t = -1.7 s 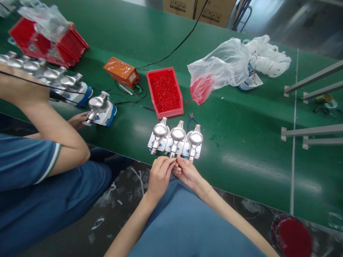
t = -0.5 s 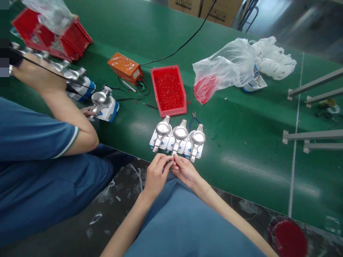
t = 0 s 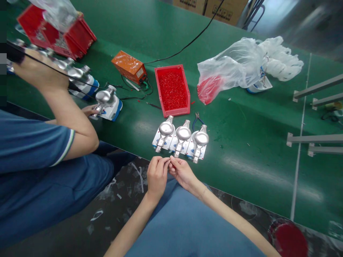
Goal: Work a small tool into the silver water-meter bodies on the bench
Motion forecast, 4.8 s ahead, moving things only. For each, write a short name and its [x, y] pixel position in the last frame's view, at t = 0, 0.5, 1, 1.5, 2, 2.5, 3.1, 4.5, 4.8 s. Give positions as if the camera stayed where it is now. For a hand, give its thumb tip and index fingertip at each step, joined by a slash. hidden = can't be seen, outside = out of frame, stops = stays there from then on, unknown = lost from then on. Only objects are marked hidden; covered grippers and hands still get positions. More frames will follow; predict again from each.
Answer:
left hand: [169, 163]/[170, 159] [151, 143]/[152, 143] [152, 143]/[150, 144] [176, 163]/[178, 164] [168, 151]/[168, 150] [165, 157]/[169, 149] [178, 164]/[181, 157] [177, 157]/[179, 152] [184, 163]/[188, 159]
right hand: [173, 156]/[171, 165] [171, 155]/[167, 159] [176, 155]/[173, 153] [178, 159]/[177, 164] [180, 161]/[178, 162] [183, 158]/[180, 159] [185, 159]/[182, 159] [185, 160]/[183, 159] [183, 161]/[182, 161]

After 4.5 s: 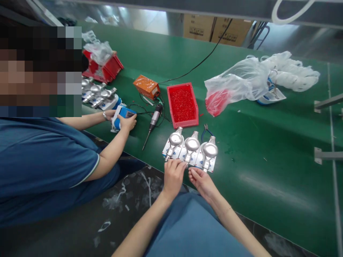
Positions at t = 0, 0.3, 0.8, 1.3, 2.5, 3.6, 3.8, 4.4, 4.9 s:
left hand: [185, 167]/[187, 162] [192, 173]/[196, 169] [185, 172]/[188, 173] [188, 177]/[190, 177] [196, 166]/[196, 164] [185, 162]/[188, 162] [170, 149]/[173, 146] [171, 144]/[167, 134] [169, 143]/[166, 135]
right hand: [193, 171]/[191, 169] [191, 171]/[190, 171] [188, 170]/[187, 175] [191, 175]/[192, 180] [208, 178]/[204, 182] [179, 104]/[177, 105] [180, 107]/[182, 105] unknown

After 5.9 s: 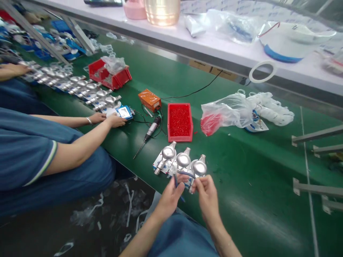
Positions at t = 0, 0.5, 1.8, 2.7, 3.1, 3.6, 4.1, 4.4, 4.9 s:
blue-handled cutting pliers: [180, 176] [141, 155] [117, 123] stops
left hand: [182, 181]/[184, 174] [139, 153]/[144, 151] [142, 150]/[144, 147] [152, 156]/[154, 155] stops
right hand: [198, 178]/[199, 182] [157, 170]/[158, 174] [187, 163]/[188, 165] [208, 167]/[215, 162] [208, 167]/[215, 162] [208, 167]/[214, 162] [208, 168]/[215, 162] stops

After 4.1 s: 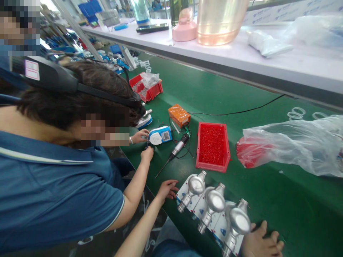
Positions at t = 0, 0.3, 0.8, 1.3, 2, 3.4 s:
blue-handled cutting pliers: [148, 144] [148, 144] [148, 144] hidden hidden [182, 186]
right hand: [253, 224]/[263, 218] [253, 225]/[263, 218] [255, 227]/[263, 220] [256, 226]/[265, 221] [255, 228]/[268, 225] [196, 193]/[197, 178]

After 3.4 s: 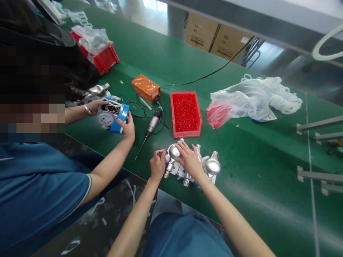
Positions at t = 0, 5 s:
blue-handled cutting pliers: [160, 153] [142, 159]
left hand: [163, 153]/[162, 151] [143, 152]/[143, 153]
right hand: [176, 158]/[175, 145] [190, 208]/[162, 231]

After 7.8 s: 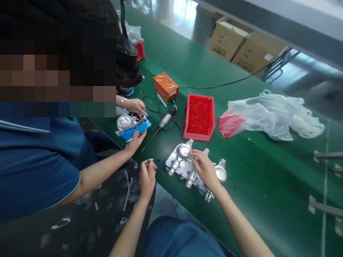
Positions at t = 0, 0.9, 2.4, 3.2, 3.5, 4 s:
blue-handled cutting pliers: [150, 163] [161, 170] [166, 169] [177, 181] [178, 178] [180, 179]
left hand: [153, 163]/[153, 160] [166, 166]/[162, 165] [171, 162]/[169, 161] [182, 180]/[179, 178] [185, 178]/[182, 176] [186, 178]/[182, 177]
right hand: [193, 160]/[189, 154] [187, 158]/[183, 148] [192, 154]/[184, 148] stops

